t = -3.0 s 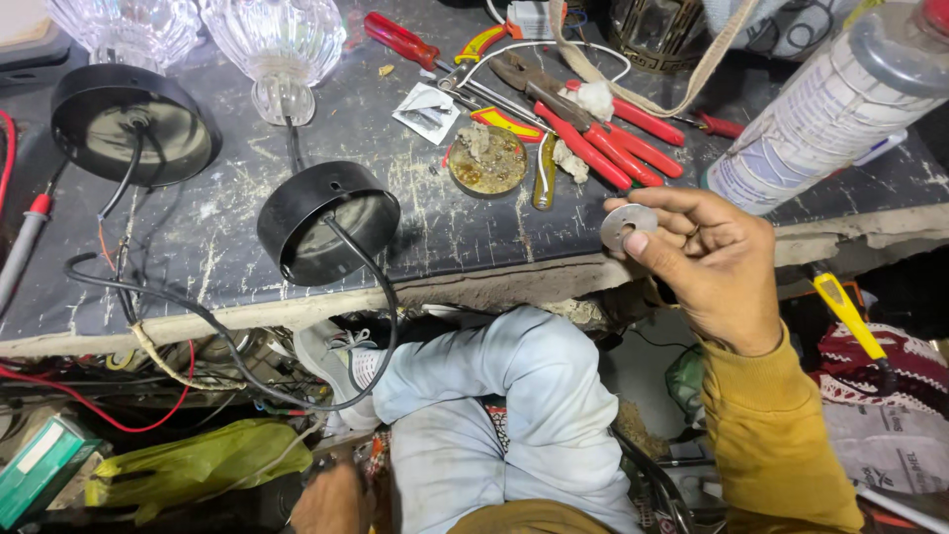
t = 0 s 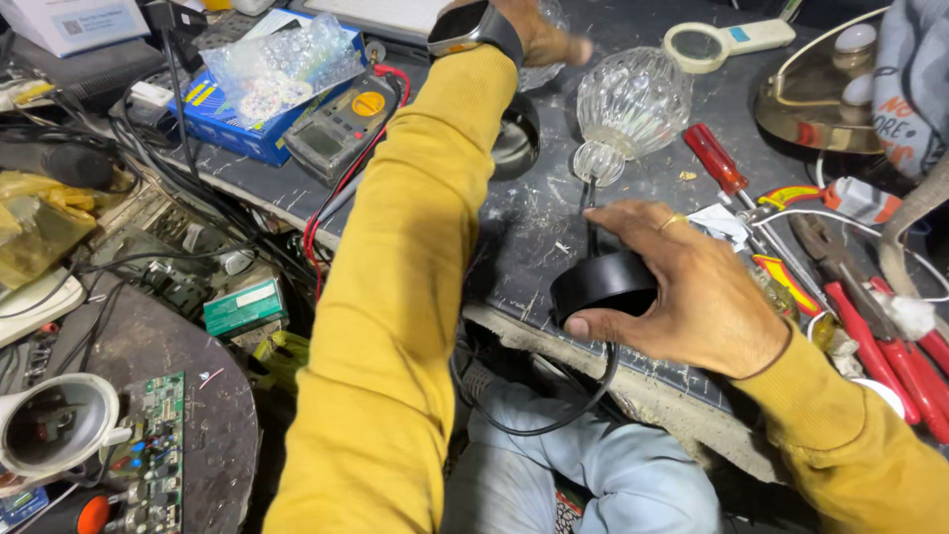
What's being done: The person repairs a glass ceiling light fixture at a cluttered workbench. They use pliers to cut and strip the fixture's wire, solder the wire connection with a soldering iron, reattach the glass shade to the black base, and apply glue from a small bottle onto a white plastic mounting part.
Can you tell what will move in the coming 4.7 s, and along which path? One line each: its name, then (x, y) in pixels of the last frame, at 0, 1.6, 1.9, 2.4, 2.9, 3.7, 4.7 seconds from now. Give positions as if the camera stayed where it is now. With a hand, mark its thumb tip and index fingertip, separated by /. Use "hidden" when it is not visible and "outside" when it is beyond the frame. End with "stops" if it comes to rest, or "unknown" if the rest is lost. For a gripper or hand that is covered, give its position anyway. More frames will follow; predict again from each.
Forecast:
glass pendant lamp: (543, 44) hidden outside (648, 175) (606, 213) (606, 209) (617, 214)
glass pendant lamp: (630, 104) (587, 41) (554, 12) (534, 28) stops
round black lamp base: (512, 138) hidden (277, 75) (434, 220) (466, 226) (455, 177) (449, 176)
round black lamp base: (603, 292) (514, 177) (455, 123) (463, 111) (472, 99) stops
chrome finial cap: hidden hidden hidden hidden (680, 251) (661, 252) (693, 268)
right hand: (577, 332)/(593, 222) (506, 41)/(525, 63) outside/(481, 4) outside/(607, 69) (676, 289)/(685, 213) (640, 238)/(647, 268) (668, 228)/(656, 253)

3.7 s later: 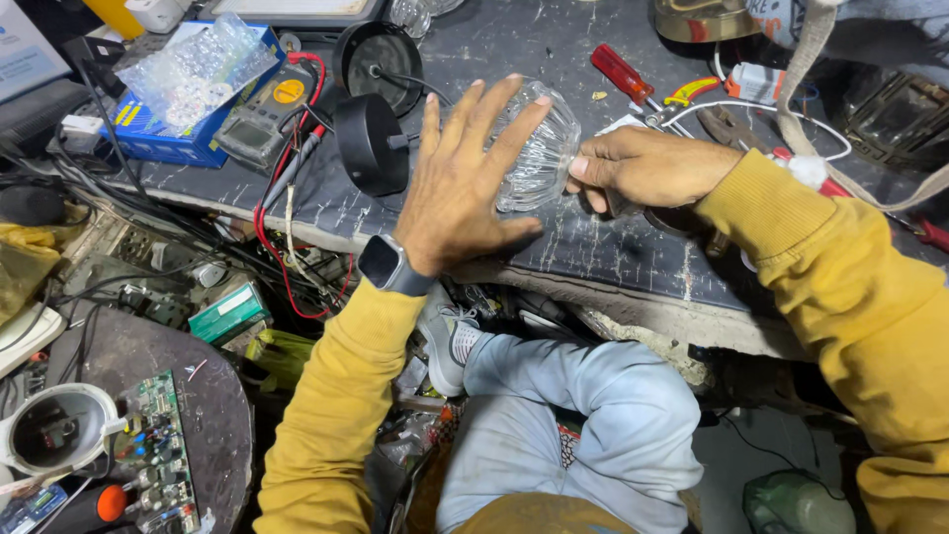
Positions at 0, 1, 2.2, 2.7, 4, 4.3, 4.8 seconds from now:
chrome finial cap: (593, 181) (625, 190) (642, 196) (642, 198) (622, 87) stops
left hand: (529, 229)/(541, 97) (540, 205)/(533, 95) (565, 217)/(476, 81) (569, 213)/(477, 84) (553, 224)/(483, 72) (546, 229)/(484, 84) (539, 214)/(481, 80)
right hand: (562, 168)/(580, 197) (591, 155)/(587, 183) (597, 177)/(598, 194) (601, 171)/(600, 194) (599, 69)/(618, 38) (596, 118)/(623, 117) (599, 157)/(608, 171)

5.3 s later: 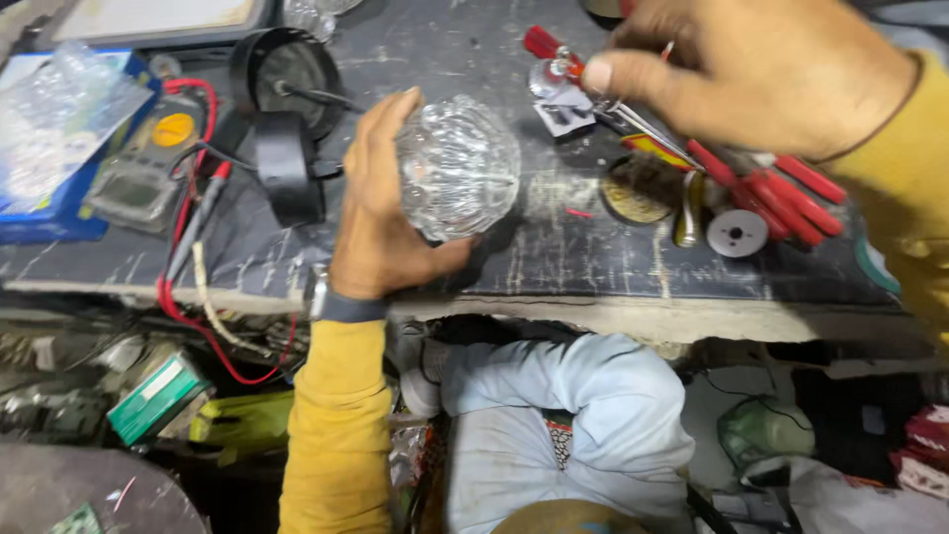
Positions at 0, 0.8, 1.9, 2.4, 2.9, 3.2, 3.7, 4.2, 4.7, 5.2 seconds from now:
glass pendant lamp: (445, 168) (449, 179) (448, 182) (462, 200) (466, 203) (469, 201) (464, 184) (463, 181) stops
red-handled needle-nose pliers: (771, 181) (778, 176) (673, 254) (645, 279) (638, 271) (636, 277) (607, 220) (720, 129) (696, 150) (696, 150)
left hand: (467, 233)/(409, 98) (485, 237)/(429, 114) (477, 249)/(440, 113) (485, 268)/(456, 130) (489, 271)/(460, 132) (490, 271)/(461, 132) (490, 252)/(447, 111) (490, 251)/(444, 109) (498, 249)/(437, 108) (498, 244)/(433, 102)
right hand: (602, 93)/(620, 62) (798, 242)/(824, 205) (707, 298)/(686, 304) (675, 312)/(674, 321) (669, 295)/(671, 307) (673, 293)/(666, 313) (676, 237)/(699, 229) (712, 136)/(769, 110) (525, 203)/(548, 199) (541, 205)/(563, 173)

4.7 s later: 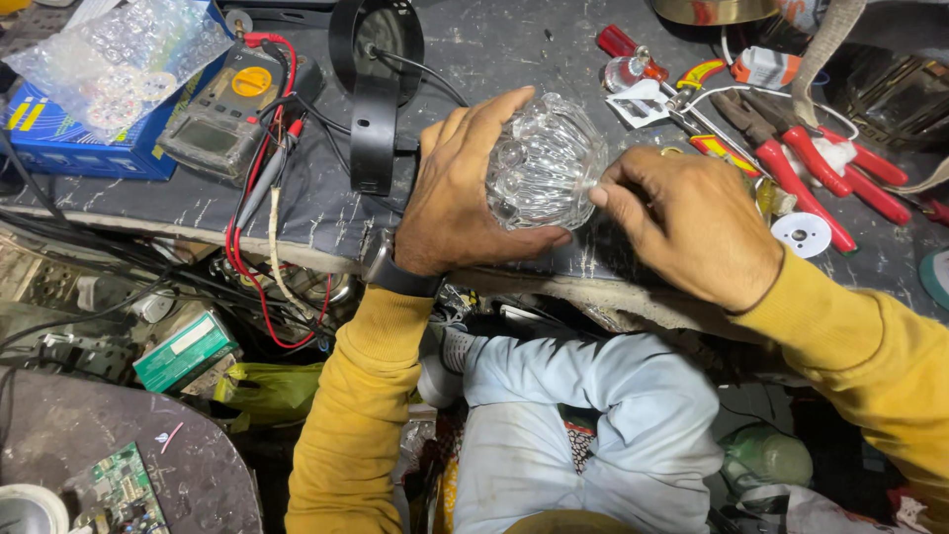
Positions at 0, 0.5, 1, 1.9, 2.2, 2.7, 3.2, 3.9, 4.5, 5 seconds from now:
glass pendant lamp: (534, 163) (533, 159) (524, 148) (515, 140) (517, 147) (511, 160) (492, 171) (485, 172) (480, 192) (472, 187)
round black lamp base: (372, 133) (372, 132) (367, 136) (360, 136) (363, 137) (365, 137) (353, 132) (359, 129) (347, 131) (343, 129)
ribbed glass shade half: hidden hidden hidden hidden (554, 144) (653, 118) (511, 44) (497, 53) stops
left hand: (559, 237)/(524, 89) (557, 233)/(519, 84) (557, 221)/(500, 78) (554, 220)/(483, 73) (538, 243)/(485, 68) (526, 236)/(494, 83) (492, 242)/(479, 99) (500, 233)/(471, 80) (465, 229)/(442, 105) (459, 239)/(441, 191)
right hand: (596, 193)/(616, 193) (607, 199)/(630, 169) (595, 170)/(607, 180) (625, 128)/(634, 105) (569, 204)/(577, 60) (630, 180)/(660, 41) (502, 86)/outside (514, 153)/(506, 140) (515, 181)/(498, 167) (501, 170)/(489, 174)

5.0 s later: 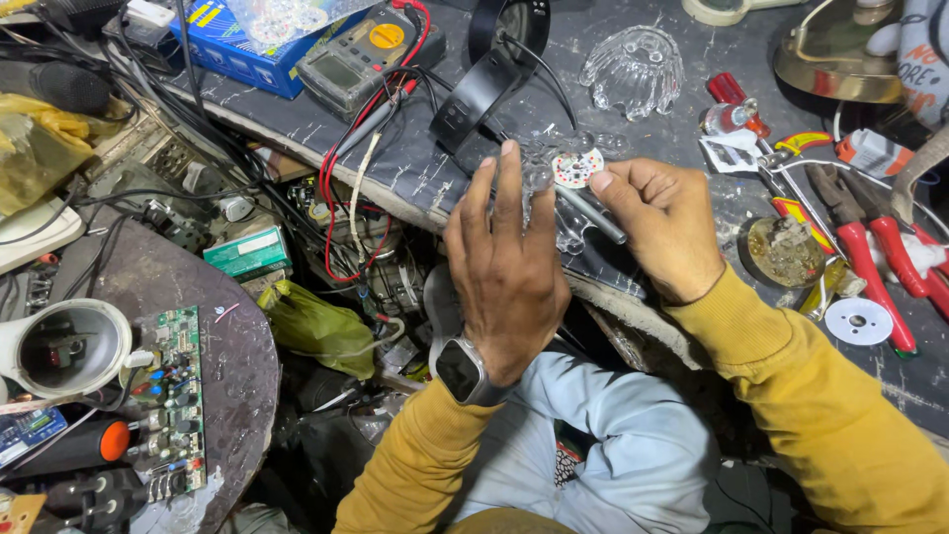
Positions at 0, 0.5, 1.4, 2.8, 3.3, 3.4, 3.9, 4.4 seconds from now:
glass pendant lamp: (571, 185) (560, 185) (540, 171) (561, 162) stops
round black lamp base: (474, 101) (465, 93) (457, 88) (476, 70) stops
yellow soldering iron: hidden hidden hidden (924, 277) (703, 265) (698, 260) (694, 256) (697, 245)
small round LED board: (577, 166) (571, 160) (528, 151) (563, 135) stops
left hand: (541, 230)/(541, 181) (551, 191)/(541, 168) (516, 176)/(505, 169) (539, 142)/(536, 132) (533, 147)/(523, 150) (535, 150)/(524, 152) stops
right hand: (598, 180)/(583, 181) (583, 182)/(570, 174) (806, 476)/(803, 468) (885, 317)/(882, 303) (701, 267)/(715, 255) (699, 264)/(710, 251) (694, 260)/(707, 247) (703, 251)/(709, 240)

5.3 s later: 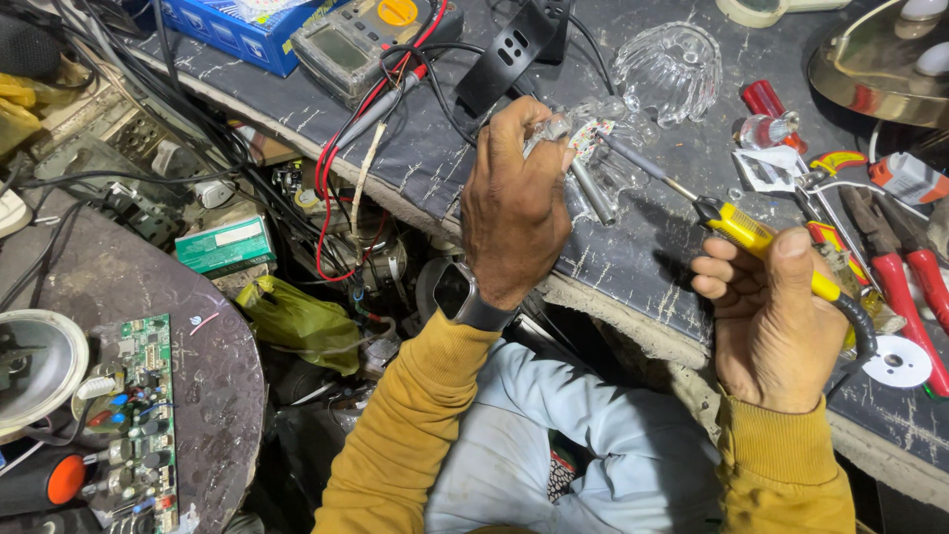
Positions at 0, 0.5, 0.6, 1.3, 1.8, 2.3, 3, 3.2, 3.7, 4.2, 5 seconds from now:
glass pendant lamp: (596, 157) (597, 157) (599, 156) (601, 158) (600, 154) (603, 153) (589, 156) (590, 155) (589, 155) (583, 152) (587, 140)
yellow soldering iron: (744, 233) (744, 238) (744, 235) (750, 232) (733, 257) (732, 247) (725, 244) (724, 243) (725, 245) (714, 244) (652, 268)
small round LED board: (587, 138) (585, 140) (585, 138) (586, 140) (585, 135) (585, 132) (579, 131) (579, 130) (583, 130) (577, 128) (565, 120)
left hand: (563, 155)/(556, 153) (556, 160)/(566, 150) (554, 162)/(566, 149) (568, 155)/(569, 146) (569, 149)/(562, 145) (569, 153)/(570, 146) (566, 151)/(571, 132) (564, 150)/(570, 131) (563, 147)/(562, 134) (558, 143)/(556, 135) (549, 143)/(550, 133)
right hand: (798, 239)/(754, 235) (766, 242)/(745, 229) (774, 236)/(747, 234) (787, 226)/(755, 227) (751, 260)/(721, 261) (752, 251)/(726, 252) (744, 249)/(719, 246) (748, 249)/(720, 244) (754, 249)/(721, 241) (732, 246)/(708, 241) (649, 273)/(650, 259)

